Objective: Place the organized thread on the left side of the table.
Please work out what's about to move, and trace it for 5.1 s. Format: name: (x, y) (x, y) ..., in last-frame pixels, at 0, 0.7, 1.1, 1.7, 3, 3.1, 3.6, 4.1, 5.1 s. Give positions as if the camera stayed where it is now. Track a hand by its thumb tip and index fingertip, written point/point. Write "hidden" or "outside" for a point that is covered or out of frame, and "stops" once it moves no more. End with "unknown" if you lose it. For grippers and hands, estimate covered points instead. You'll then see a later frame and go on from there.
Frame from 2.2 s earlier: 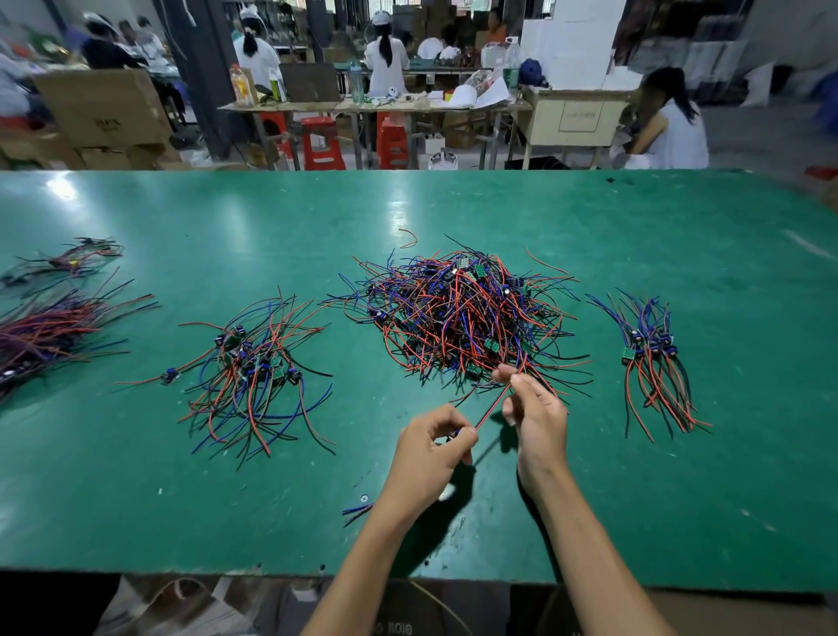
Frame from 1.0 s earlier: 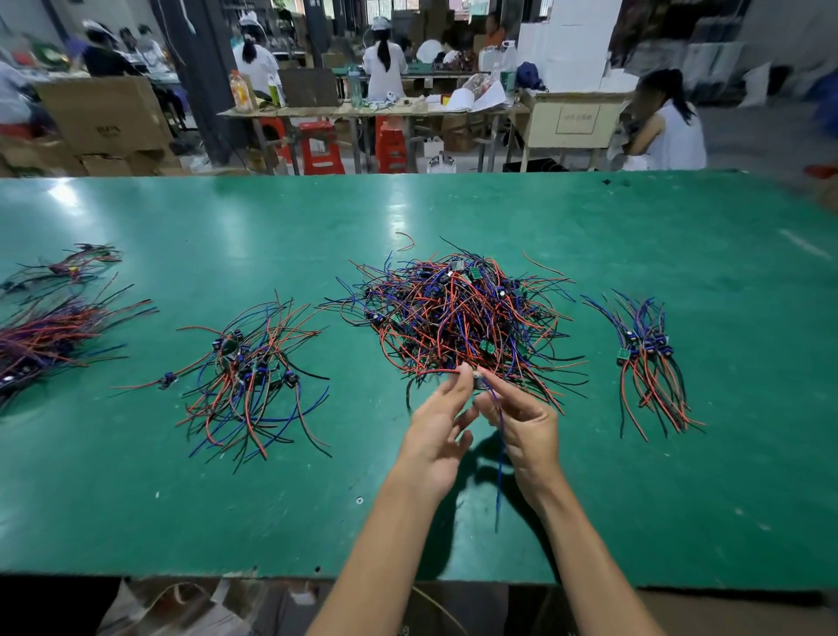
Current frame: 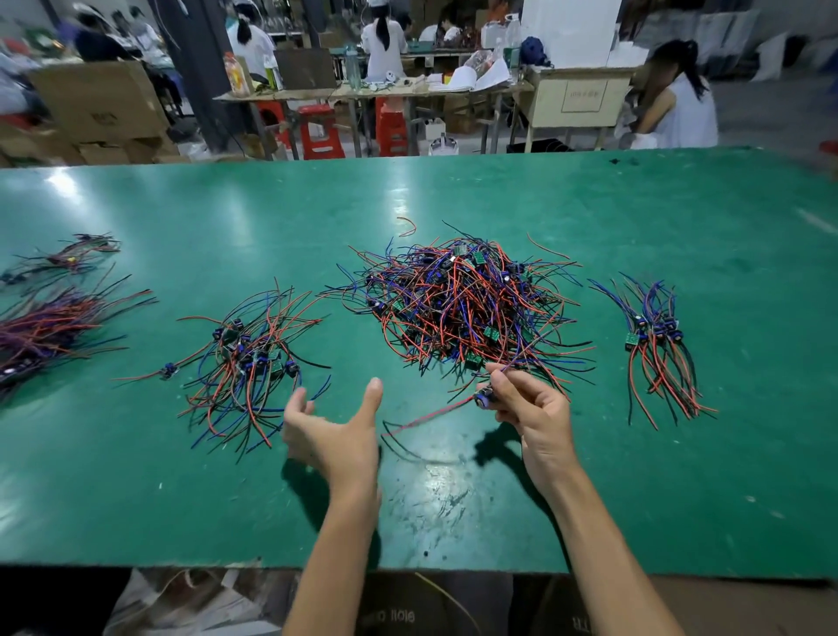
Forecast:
small circuit module with red and blue wires: (484, 397) (484, 402) (482, 401) (486, 407) (466, 422) (457, 415) (451, 400) (455, 400) (640, 329)
left hand: (373, 382)/(312, 386) (483, 381)/(490, 391) (489, 380)/(488, 393) (489, 390)/(497, 399) (457, 398)/(463, 419) (442, 405)/(445, 420) (434, 395)/(435, 394) (437, 398)/(439, 394) (424, 387)/(430, 388)
right hand: (493, 376)/(485, 370) (497, 371)/(481, 377) (488, 377)/(489, 388) (495, 373)/(469, 381) (543, 364)/(536, 352) (544, 364)/(535, 352) (542, 367)/(538, 354) (546, 369)/(543, 358) (657, 229)/(638, 228)

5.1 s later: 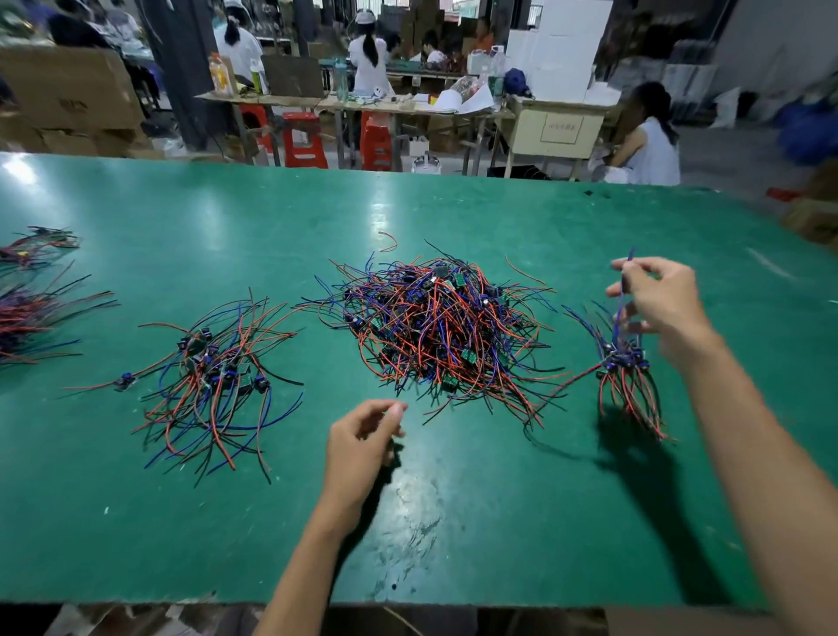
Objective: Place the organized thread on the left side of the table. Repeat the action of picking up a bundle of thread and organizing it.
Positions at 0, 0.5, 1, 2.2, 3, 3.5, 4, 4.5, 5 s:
left hand: (399, 410)/(406, 411) (369, 399)/(379, 398) (391, 402)/(408, 403) (394, 366)/(403, 369) (398, 400)/(396, 388) (423, 414)/(425, 417) (433, 435)/(421, 441) (347, 384)/(337, 393) (425, 394)/(423, 417)
right hand: (629, 265)/(612, 263) (524, 327)/(518, 338) (490, 349)/(492, 361) (458, 400)/(459, 387) (445, 414)/(454, 424) (439, 425)/(441, 429) (450, 422)/(446, 432) (463, 411)/(459, 392) (435, 446)/(417, 424)

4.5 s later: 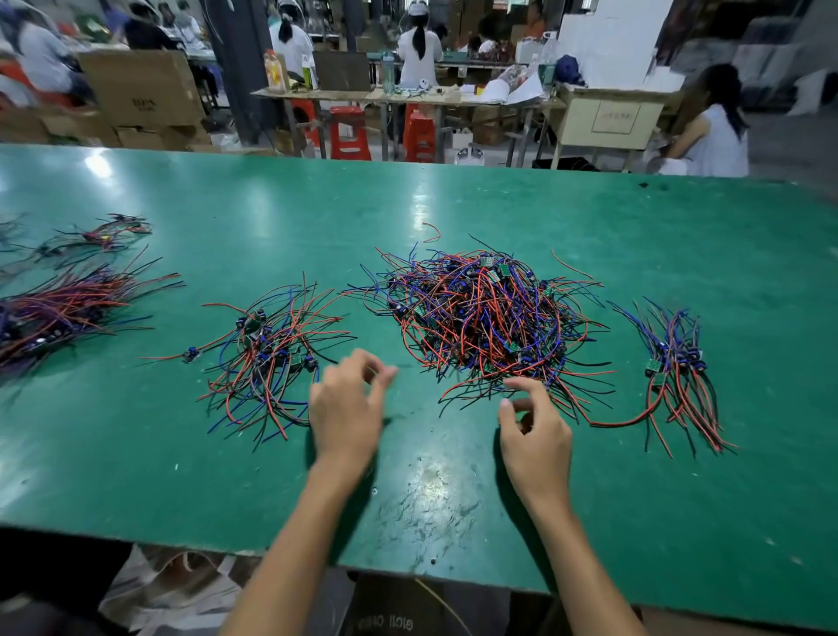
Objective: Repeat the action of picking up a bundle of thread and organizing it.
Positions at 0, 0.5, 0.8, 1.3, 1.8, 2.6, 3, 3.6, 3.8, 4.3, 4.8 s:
small circuit module with red and blue wires: hidden (464, 411) (476, 408) (517, 397) (516, 404) (292, 360) hidden hidden hidden hidden hidden
small circuit module with red and blue wires: hidden hidden hidden hidden hidden hidden (491, 401) (311, 339) hidden hidden hidden
left hand: (392, 366)/(382, 375) (467, 381)/(464, 404) (469, 388)/(478, 400) (479, 434)/(475, 440) (505, 435)/(497, 402) (330, 368)/(324, 348) (495, 386)/(493, 404) (331, 335)/(319, 329) (313, 355)/(290, 335) (471, 401)/(467, 386) (404, 346)/(415, 356)
right hand: (504, 400)/(502, 381) (475, 433)/(458, 410) (498, 436)/(494, 415) (512, 384)/(503, 380) (521, 390)/(508, 397) (521, 407)/(527, 407) (501, 409)/(499, 411) (474, 419)/(482, 421) (491, 414)/(500, 405) (500, 410)/(498, 412) (500, 409)/(497, 382)

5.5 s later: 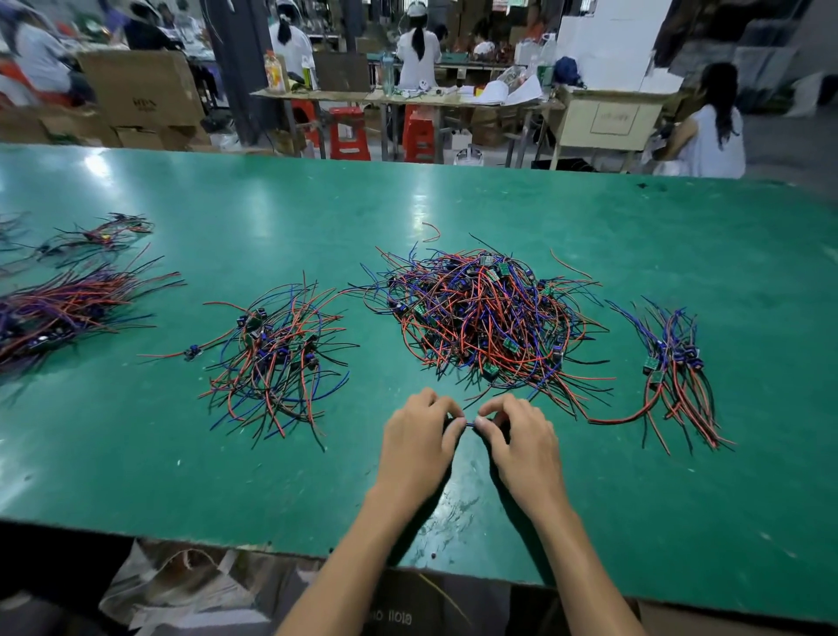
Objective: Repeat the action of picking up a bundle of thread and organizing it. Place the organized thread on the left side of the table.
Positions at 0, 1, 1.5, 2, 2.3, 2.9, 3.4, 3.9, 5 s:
small circuit module with red and blue wires: (471, 422) (477, 387) (465, 389) (301, 311) (279, 325) hidden hidden hidden hidden
small circuit module with red and blue wires: hidden hidden hidden hidden hidden (404, 321) (420, 319) (462, 359) (494, 411)
left hand: (466, 416)/(459, 414) (478, 380)/(487, 393) (453, 401)/(464, 382) (305, 332)/(304, 311) (327, 345)/(315, 318) (400, 312)/(396, 314) (408, 311)/(409, 318) (447, 360)/(455, 363) (492, 407)/(498, 417)
right hand: (477, 419)/(481, 418) (444, 440)/(451, 444) (511, 399)/(502, 400) (498, 412)/(491, 404) (491, 417)/(481, 413) (492, 412)/(483, 410) (480, 412)/(473, 416) (493, 349)/(474, 353) (500, 398)/(482, 397)

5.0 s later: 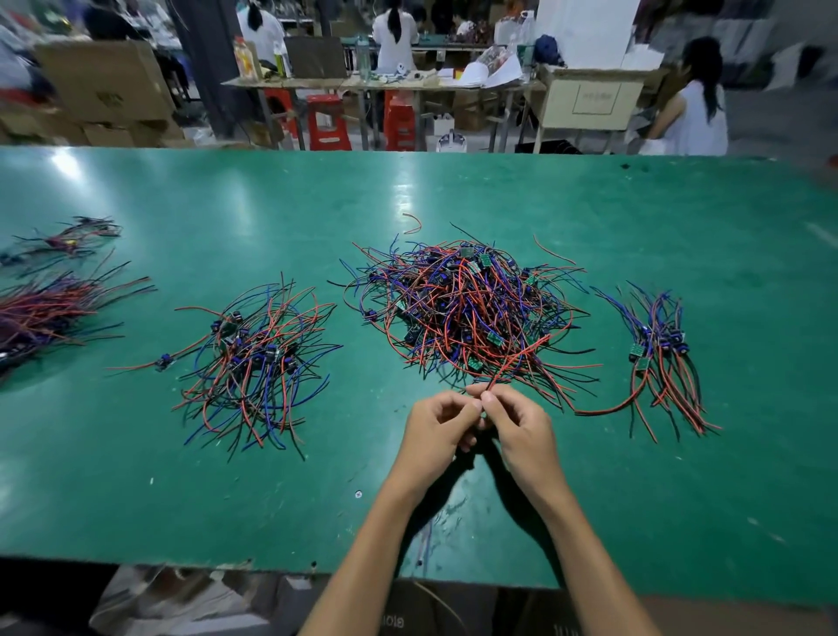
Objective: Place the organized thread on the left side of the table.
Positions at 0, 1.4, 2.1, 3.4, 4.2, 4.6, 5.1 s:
small circuit module with red and blue wires: (479, 409) (465, 388) (508, 408) (476, 445) (448, 445) (459, 409) (455, 412)
left hand: (477, 405)/(483, 416) (454, 373)/(461, 371) (374, 366)/(382, 352) (487, 443)/(492, 463) (430, 439)/(454, 416) (434, 436)/(444, 419) (433, 417)/(439, 410)
right hand: (485, 395)/(466, 395) (480, 394)/(476, 393) (515, 389)/(508, 402) (531, 388)/(517, 384) (499, 389)/(493, 385) (531, 390)/(538, 367) (489, 402)/(485, 386)

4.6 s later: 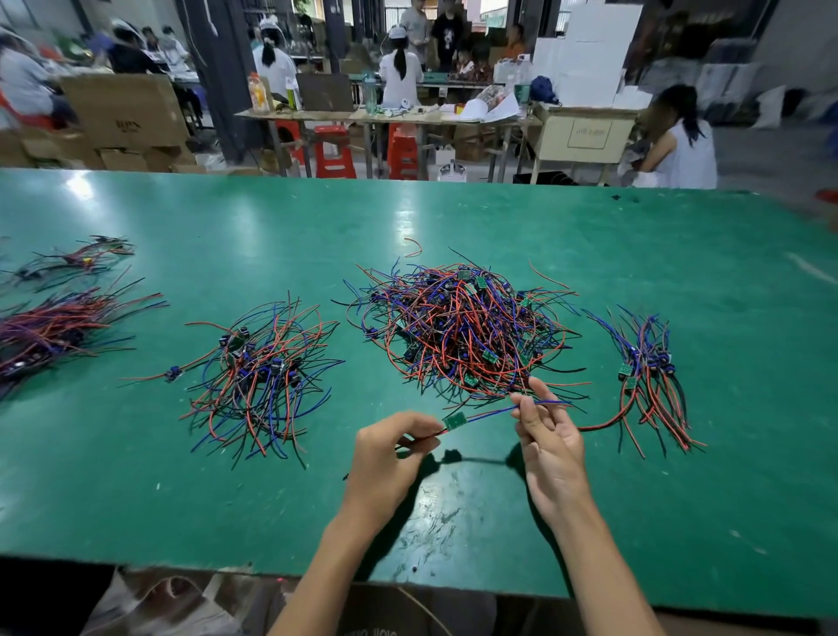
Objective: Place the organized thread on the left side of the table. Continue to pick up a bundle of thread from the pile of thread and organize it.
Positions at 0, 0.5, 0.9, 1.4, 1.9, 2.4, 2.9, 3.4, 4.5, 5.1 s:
small circuit module with red and blue wires: (454, 421) (450, 424) (519, 406) hidden hidden hidden hidden hidden hidden hidden
small circuit module with red and blue wires: hidden hidden hidden hidden (561, 331) (470, 364) (434, 406) (266, 372) hidden hidden
small circuit module with red and blue wires: hidden hidden hidden hidden hidden hidden hidden hidden (468, 402) (446, 408)
left hand: (431, 447)/(440, 430) (429, 428)/(435, 421) (444, 428)/(436, 443) (376, 400)/(390, 402) (380, 403)/(393, 402) (432, 375)/(455, 379) (433, 392)/(439, 398) (287, 377)/(260, 360) (463, 397)/(465, 399) (438, 405)/(433, 402)
right hand: (523, 403)/(529, 382) (482, 414)/(479, 400) (533, 367)/(521, 369) (575, 322)/(574, 321) (560, 320)/(567, 328) (467, 376)/(472, 338) (433, 432)/(457, 368) (520, 405)/(530, 381) (475, 409)/(474, 410) (523, 410)/(553, 379)

